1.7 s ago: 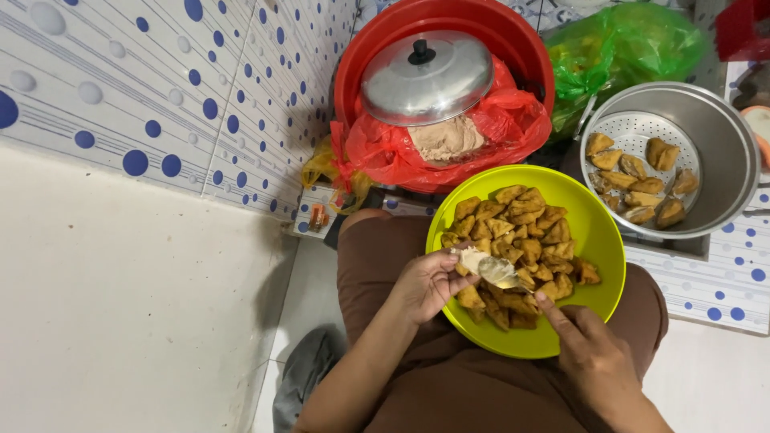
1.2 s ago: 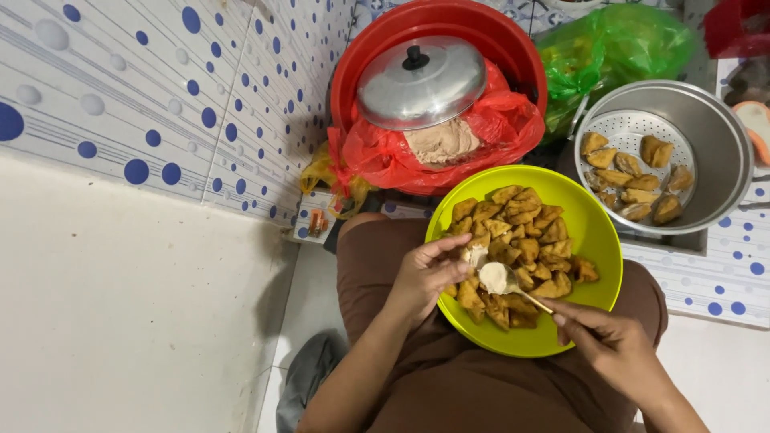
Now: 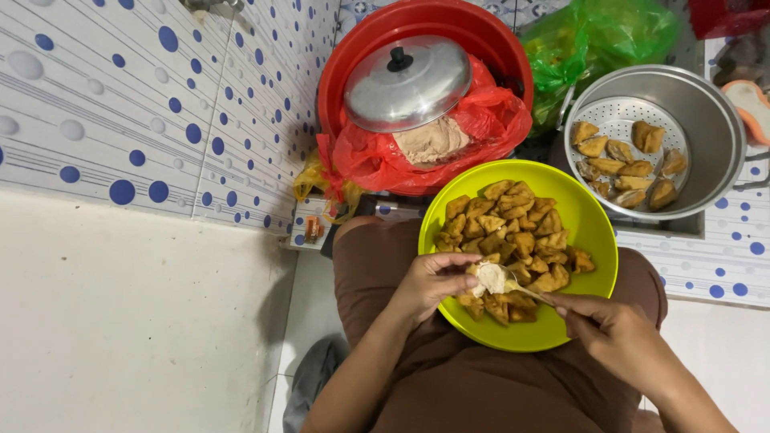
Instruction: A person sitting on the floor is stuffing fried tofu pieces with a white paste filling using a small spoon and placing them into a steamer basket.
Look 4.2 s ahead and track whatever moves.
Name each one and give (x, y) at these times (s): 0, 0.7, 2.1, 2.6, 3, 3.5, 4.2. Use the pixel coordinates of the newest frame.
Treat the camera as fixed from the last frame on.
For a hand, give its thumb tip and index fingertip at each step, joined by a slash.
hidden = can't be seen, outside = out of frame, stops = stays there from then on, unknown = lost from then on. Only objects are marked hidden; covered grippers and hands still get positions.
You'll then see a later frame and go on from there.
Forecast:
small metal spoon: (513, 285) (512, 290) (617, 163) (700, 116) (707, 116) (664, 157) (567, 221)
fried tofu piece: (484, 277) (483, 287) (594, 206) (682, 142) (686, 144) (649, 154) (649, 154)
left hand: (472, 285)/(478, 261) (467, 292)/(478, 274) (465, 264)/(481, 258) (460, 238)/(475, 242) (472, 228)/(486, 230) (472, 235)/(474, 223) (475, 221)/(473, 215)
right hand: (573, 323)/(551, 301) (581, 324)/(551, 300) (605, 221)/(620, 178) (680, 149)/(701, 127) (696, 143)/(712, 125) (645, 195)/(660, 182) (552, 258)/(559, 246)

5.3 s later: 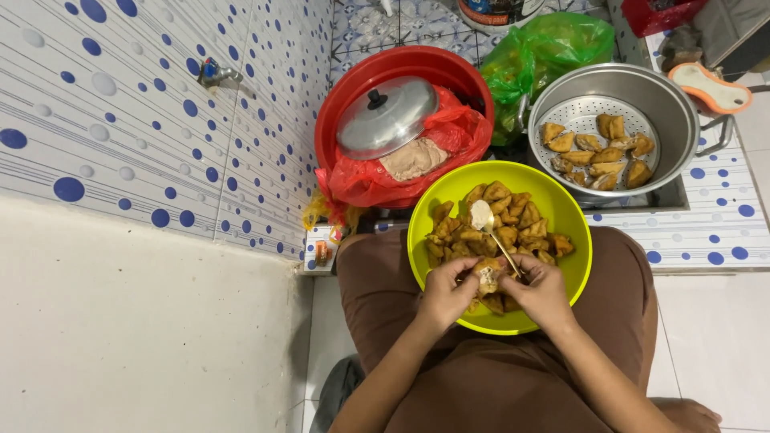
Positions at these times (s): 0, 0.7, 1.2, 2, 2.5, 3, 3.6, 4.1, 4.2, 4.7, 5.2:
small metal spoon: (493, 235) (484, 241) (503, 256) (510, 278) (510, 285) (540, 265) (503, 282) (500, 271) (495, 252) (431, 151) (429, 151)
fried tofu piece: (487, 275) (484, 280) (485, 268) (487, 274) (480, 274) (470, 259) (478, 273) (469, 269) (460, 265) (441, 269) (426, 260)
left hand: (478, 274)/(480, 264) (474, 277)/(477, 268) (473, 271)/(477, 262) (473, 267)/(480, 265) (461, 270)/(473, 267) (456, 263)/(461, 244) (466, 276)/(469, 261) (458, 274)/(461, 263) (449, 269)/(453, 262) (432, 267)/(435, 261) (417, 260)/(421, 253)
right hand: (500, 281)/(502, 265) (498, 285)/(495, 268) (523, 287)/(518, 272) (542, 306)/(529, 283) (551, 314)/(530, 287) (571, 306)/(565, 284) (559, 313)/(539, 291) (550, 288)/(537, 276) (548, 263)/(535, 254) (455, 148)/(450, 148) (454, 145)/(455, 149)

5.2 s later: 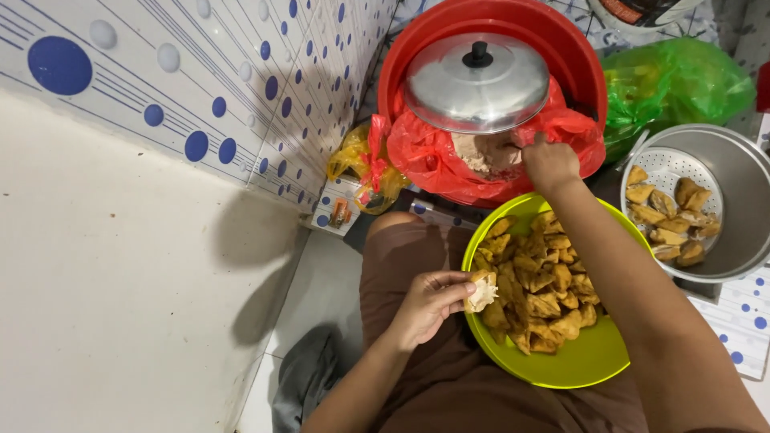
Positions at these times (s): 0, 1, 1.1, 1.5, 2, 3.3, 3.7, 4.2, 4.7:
small metal spoon: (505, 148) (538, 219) (537, 246) (516, 303) (525, 319) (527, 338) (538, 325) (572, 304) (535, 299)
fried tofu piece: (481, 291) (478, 277) (479, 277) (487, 280) (489, 292) (496, 289) (493, 297) (482, 301) (496, 324)
left hand: (474, 289)/(475, 278) (462, 276)/(475, 268) (464, 276)/(477, 270) (474, 283)/(485, 281) (478, 290)/(489, 290) (496, 312)/(495, 294) (492, 311)/(493, 293) (484, 306)/(495, 298) (504, 328)/(522, 324)
right hand: (539, 156)/(534, 159) (587, 242)/(578, 234) (582, 276)/(573, 264) (553, 338)/(548, 320) (571, 362)/(561, 340) (577, 378)/(566, 364) (589, 377)/(579, 357) (602, 356)/(599, 331) (543, 365)/(553, 304)

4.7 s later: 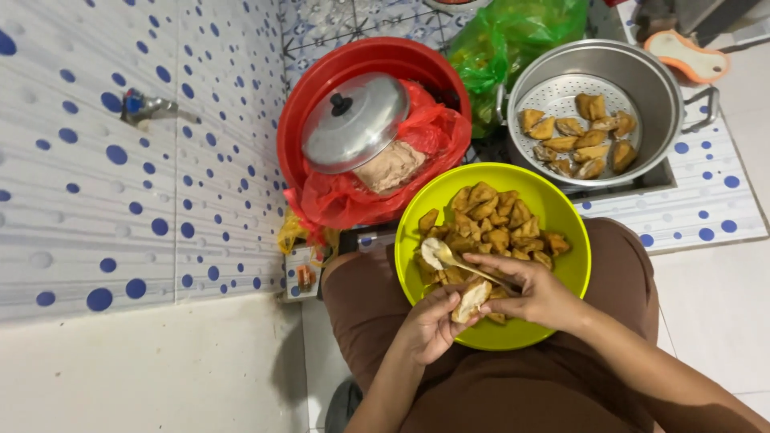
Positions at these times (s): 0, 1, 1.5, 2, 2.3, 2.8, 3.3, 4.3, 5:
small metal spoon: (454, 261) (551, 110) (604, 130) (570, 220) (511, 249) (516, 261) (507, 271) (496, 271) (459, 257)
fried tofu piece: (472, 300) (548, 132) (533, 153) stops
fried tofu piece: hidden hidden hidden (472, 252) (494, 295) (502, 302) (495, 310) (488, 316) (458, 309)
left hand: (454, 298)/(472, 287) (441, 277)/(454, 271) (458, 261)/(459, 249) (475, 258)/(473, 242) (491, 302)/(490, 279) (505, 326)/(489, 289) (500, 325)/(489, 296) (481, 313)/(480, 300) (451, 313)/(447, 301)
right hand: (491, 312)/(467, 257) (551, 136)/(566, 111) (601, 164)/(611, 166) (544, 266)/(561, 263) (503, 291)/(510, 293) (504, 312)/(509, 296) (500, 323)/(506, 309) (500, 321)/(501, 308) (467, 307)/(470, 284)

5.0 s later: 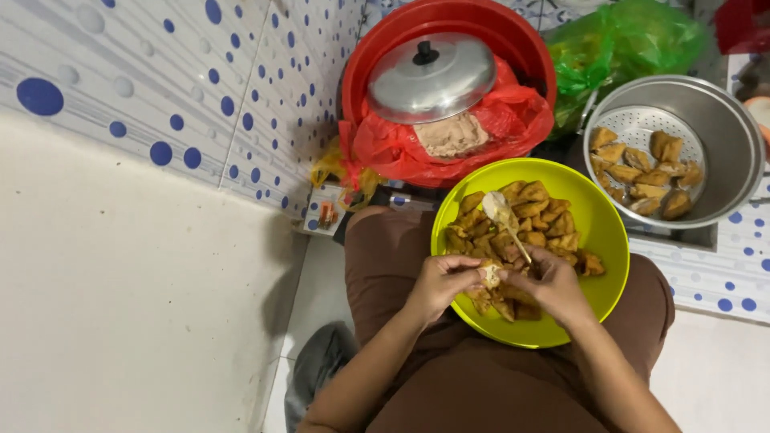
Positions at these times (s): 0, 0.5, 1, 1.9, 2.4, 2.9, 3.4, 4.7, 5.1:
small metal spoon: (510, 227) (453, 132) (456, 129) (462, 118) (491, 212) (495, 247) (504, 264) (519, 298) (507, 280)
fried tofu piece: (490, 275) (465, 255) (460, 248) (450, 240) (450, 233) (465, 243) (466, 252) (473, 256) (479, 259)
left hand: (481, 277)/(479, 266) (461, 258)/(457, 248) (455, 249)/(454, 240) (445, 240)/(443, 231) (437, 235)/(444, 227) (451, 242)/(462, 242) (450, 249)/(461, 249) (463, 263)/(461, 249) (463, 259)/(467, 254)
right hand: (502, 276)/(510, 256) (487, 148)/(477, 148) (470, 135)/(467, 135) (499, 128)/(487, 124) (528, 228)/(517, 217) (543, 282)/(522, 252) (554, 296)/(532, 268) (566, 325)/(556, 313) (549, 312)/(544, 293)

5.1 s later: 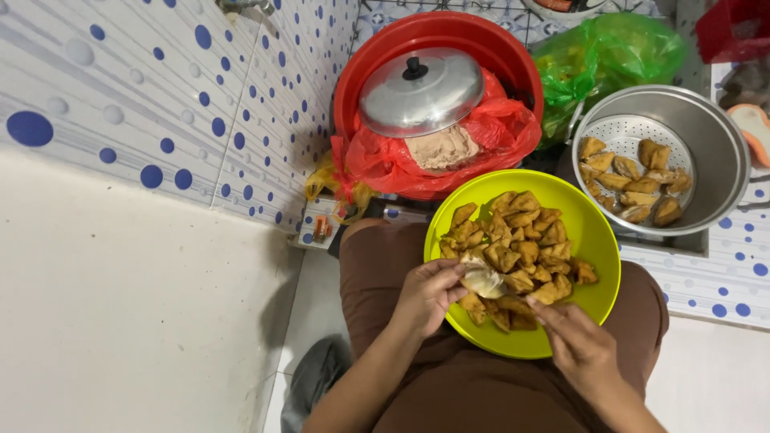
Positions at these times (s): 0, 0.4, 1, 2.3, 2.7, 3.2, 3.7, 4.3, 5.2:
small metal spoon: (502, 290) (504, 296) (531, 288) (502, 263) (604, 204) (707, 155) (690, 115) (654, 217) (555, 249)
fried tofu piece: (473, 269) (475, 281) (477, 275) (524, 308) (612, 236) (711, 171) (687, 134) (695, 115) (695, 115)
left hand: (457, 270)/(461, 264) (459, 274)/(468, 272) (462, 271)/(465, 261) (489, 299)/(501, 296) (485, 280)/(499, 279) (468, 267)/(480, 265) (471, 265)/(483, 263) (498, 262)/(500, 249) (512, 265)/(519, 256)
right hand: (545, 321)/(539, 302) (540, 327)/(533, 308) (578, 333)/(567, 313) (526, 324)/(519, 264) (594, 250)/(610, 213) (681, 190)/(712, 169) (659, 148)/(697, 123) (629, 258)/(635, 254) (530, 299)/(549, 278)

